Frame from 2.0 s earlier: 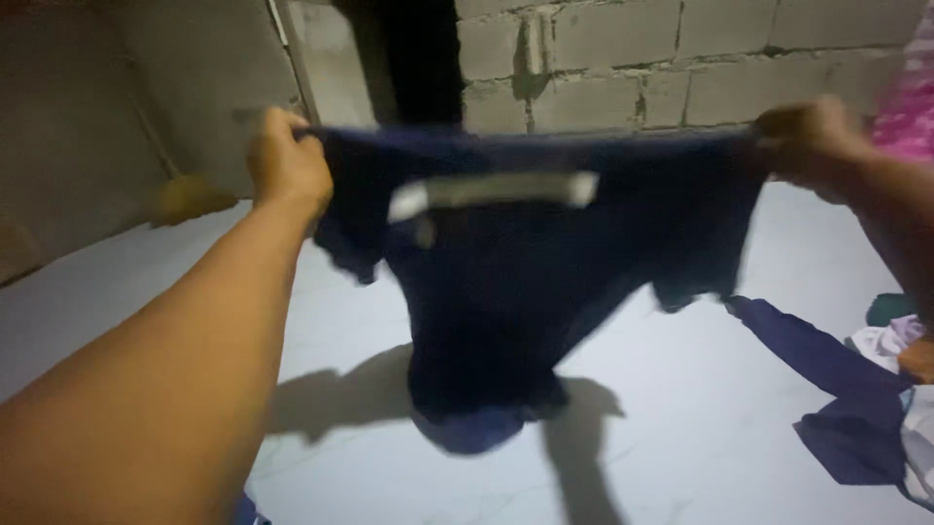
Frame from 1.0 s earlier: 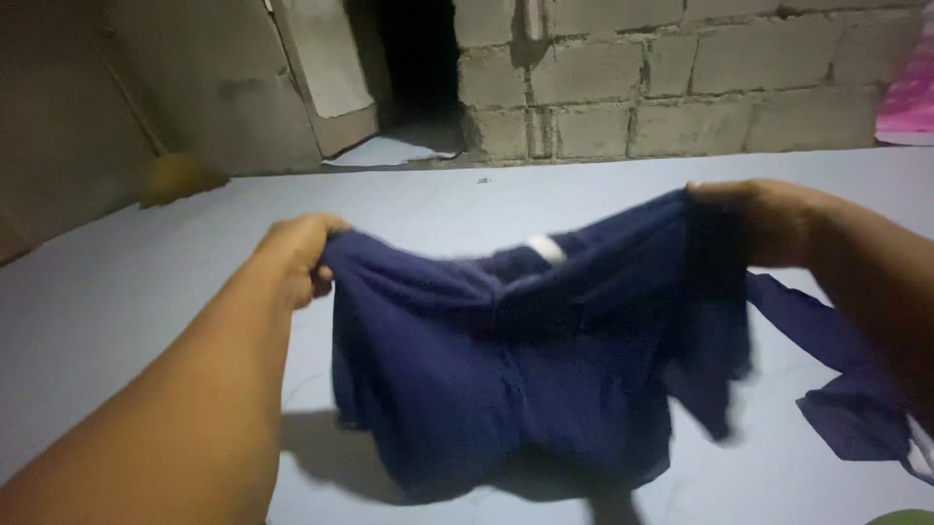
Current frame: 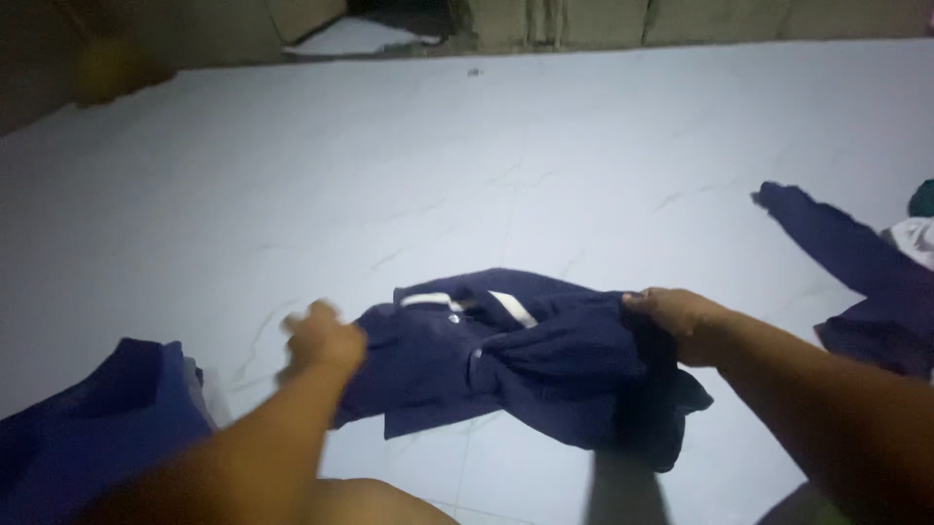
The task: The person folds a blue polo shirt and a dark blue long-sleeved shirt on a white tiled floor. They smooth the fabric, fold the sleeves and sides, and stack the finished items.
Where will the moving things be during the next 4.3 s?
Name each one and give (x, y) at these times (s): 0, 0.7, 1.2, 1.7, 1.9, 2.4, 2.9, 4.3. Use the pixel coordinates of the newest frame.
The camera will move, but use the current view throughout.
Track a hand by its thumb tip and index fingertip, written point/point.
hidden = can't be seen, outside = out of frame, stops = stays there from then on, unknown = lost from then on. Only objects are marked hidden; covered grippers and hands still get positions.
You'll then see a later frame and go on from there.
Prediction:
navy polo shirt with white trim: (504, 362) (537, 346) (515, 352) (501, 361) (504, 357) (482, 357) (493, 366) (498, 326)
left hand: (347, 330)/(332, 318) (501, 285)/(493, 297) (403, 232)/(408, 238) (369, 324)/(370, 315) (387, 343)/(380, 321) (329, 326)/(329, 319) (377, 355)/(377, 348) (313, 221)/(308, 229)
right hand: (630, 297)/(628, 315) (610, 287)/(600, 297) (615, 302)/(616, 308) (613, 308)/(613, 306) (611, 305)/(616, 310) (601, 307)/(601, 308) (602, 298)/(605, 303) (700, 187)/(690, 192)

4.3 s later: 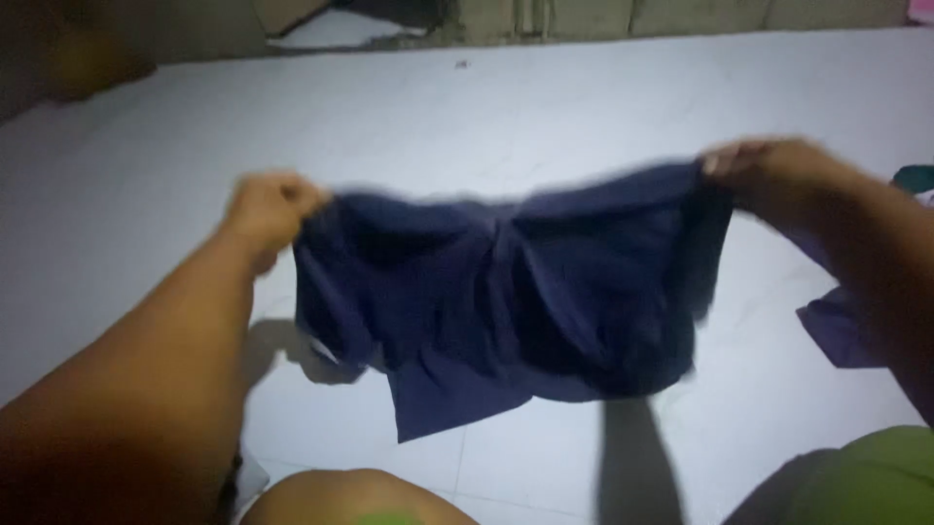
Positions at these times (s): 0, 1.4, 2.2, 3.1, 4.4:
navy polo shirt with white trim: (511, 299) (539, 264) (540, 268) (489, 247) (420, 232)
left hand: (326, 195)/(320, 203) (349, 198)/(359, 171) (303, 129)/(306, 116) (253, 83)/(252, 82) outside
right hand: (712, 160)/(701, 166) (793, 94)/(791, 109) (763, 106)/(752, 98) (737, 14)/(725, 18) (508, 284)/(538, 222)

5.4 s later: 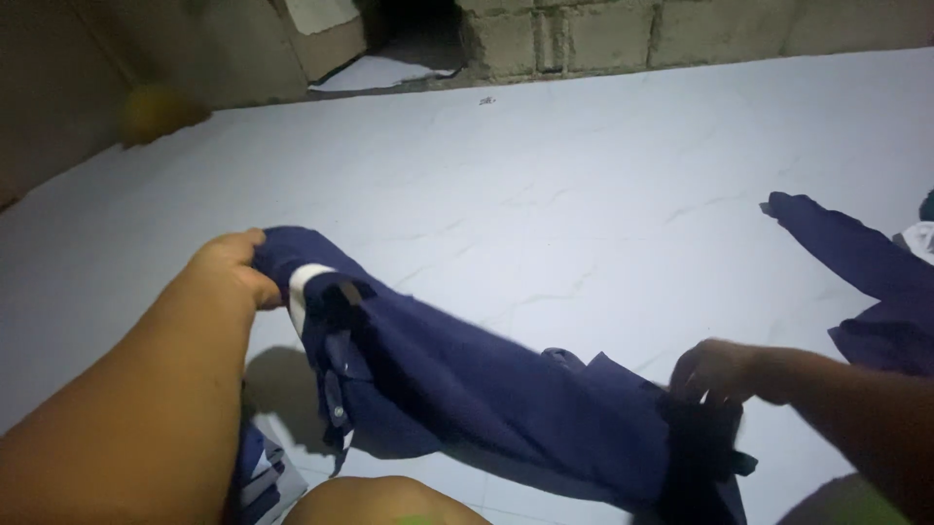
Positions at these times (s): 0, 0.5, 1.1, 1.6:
navy polo shirt with white trim: (489, 391) (515, 412) (514, 409) (502, 408)
left hand: (275, 158)/(302, 179) (345, 252)/(361, 278) (325, 287)/(336, 312) (284, 278)/(301, 295)
right hand: (685, 405)/(672, 399) (698, 393)/(715, 428) (714, 408)/(705, 387) (721, 379)/(712, 373)

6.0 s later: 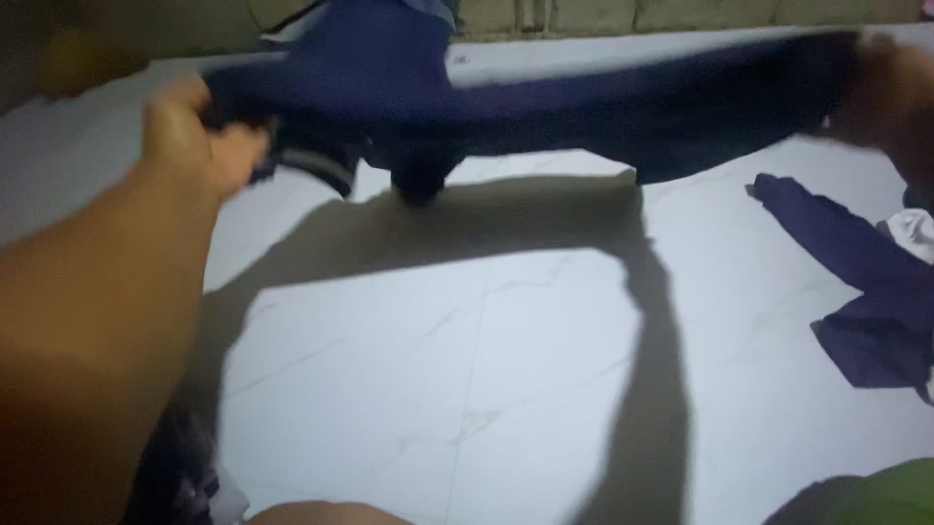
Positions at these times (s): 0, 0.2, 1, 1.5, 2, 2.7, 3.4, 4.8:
navy polo shirt with white trim: (504, 109) (518, 216) (503, 315) (485, 317) (500, 329) (484, 282) (503, 295) (515, 274)
left hand: (198, 88)/(229, 82) (259, 255)/(266, 272) (321, 395)/(288, 373) (361, 353)/(328, 334) (352, 352)/(339, 349) (261, 317)/(244, 330) (274, 408)/(254, 394) (262, 321)/(260, 329)
right hand: (886, 225)/(873, 210) (834, 276)/(815, 264) (796, 331)/(788, 336) (770, 350)/(789, 367) (808, 358)/(806, 356) (711, 286)/(748, 299) (783, 314)/(786, 313) (825, 324)/(821, 322)

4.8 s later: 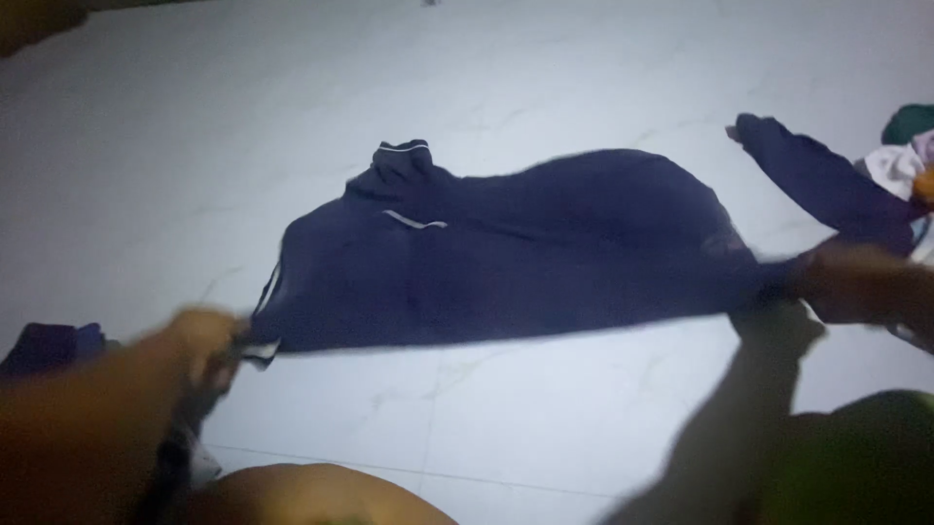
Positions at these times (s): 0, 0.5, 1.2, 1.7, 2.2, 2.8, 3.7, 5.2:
navy polo shirt with white trim: (504, 255) (516, 296) (503, 305) (467, 321) (467, 319) (445, 283) (461, 277) (510, 311)
left hand: (243, 308)/(241, 315) (259, 371)/(237, 392) (226, 342)/(216, 332) (323, 265)/(315, 262) (327, 263)/(329, 265) (272, 321)/(282, 314) (301, 335)/(320, 314) (382, 364)/(380, 321)
right hand: (815, 299)/(812, 297) (799, 340)/(822, 361) (672, 258)/(681, 250) (417, 287)/(420, 259) (421, 280)/(430, 270) (427, 334)/(402, 324) (454, 333)/(426, 304) (630, 325)/(638, 300)

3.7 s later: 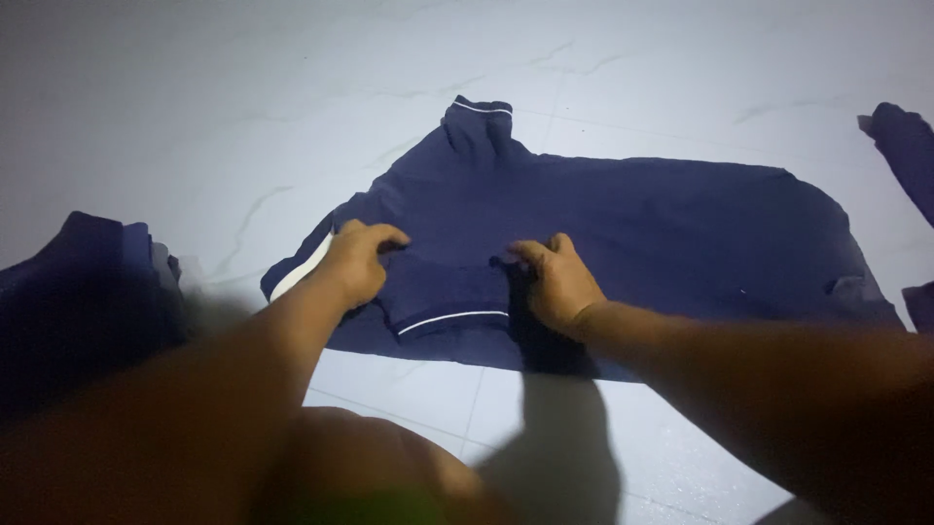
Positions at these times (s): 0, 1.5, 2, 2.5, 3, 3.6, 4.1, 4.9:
navy polo shirt with white trim: (562, 226) (643, 273) (643, 273) (643, 273) (602, 235) (588, 229) (595, 240) (598, 240)
left hand: (378, 259)/(398, 240) (459, 302)/(460, 259) (476, 339)/(497, 285) (487, 210)/(471, 179) (427, 116)/(427, 119) (432, 174)/(426, 165) (437, 183)/(434, 180) (405, 137)/(397, 129)
right hand: (536, 285)/(510, 249) (726, 312)/(739, 287) (760, 347)/(790, 312) (787, 268)/(804, 255) (805, 162)/(802, 160) (797, 201)/(789, 197) (760, 215)/(787, 209) (804, 182)/(813, 163)

